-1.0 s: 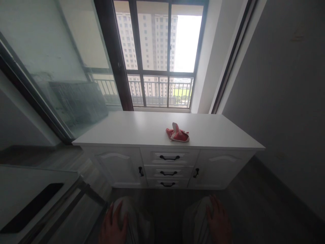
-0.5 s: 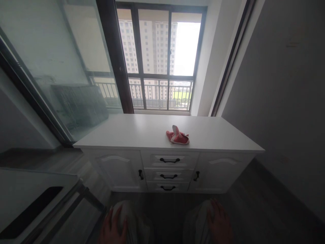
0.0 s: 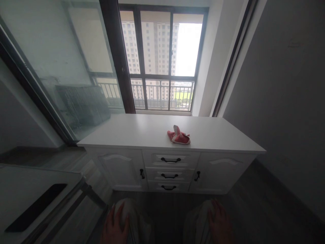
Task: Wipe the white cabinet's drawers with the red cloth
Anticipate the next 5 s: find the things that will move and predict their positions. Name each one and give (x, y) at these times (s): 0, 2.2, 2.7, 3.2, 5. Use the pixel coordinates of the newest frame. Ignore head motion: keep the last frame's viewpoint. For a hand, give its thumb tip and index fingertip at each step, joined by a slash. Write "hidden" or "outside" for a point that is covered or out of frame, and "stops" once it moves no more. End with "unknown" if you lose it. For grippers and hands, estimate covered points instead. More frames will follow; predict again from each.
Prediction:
red patterned cloth: (178, 137) (179, 138) (185, 183) outside (165, 231)
right hand: (209, 209)/(209, 202) (181, 136)/(182, 135) unknown

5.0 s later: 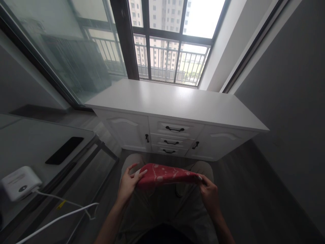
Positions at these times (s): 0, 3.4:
left hand: (147, 169)/(137, 161) (132, 167)/(129, 159)

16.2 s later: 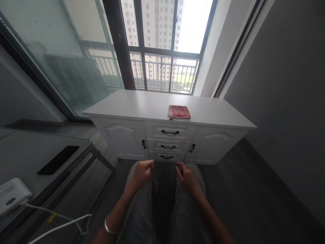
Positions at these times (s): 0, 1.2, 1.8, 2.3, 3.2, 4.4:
left hand: (150, 167)/(150, 171) (154, 154)/(150, 156) (155, 153)/(149, 155) stops
right hand: (178, 168)/(175, 166) (181, 156)/(181, 155) stops

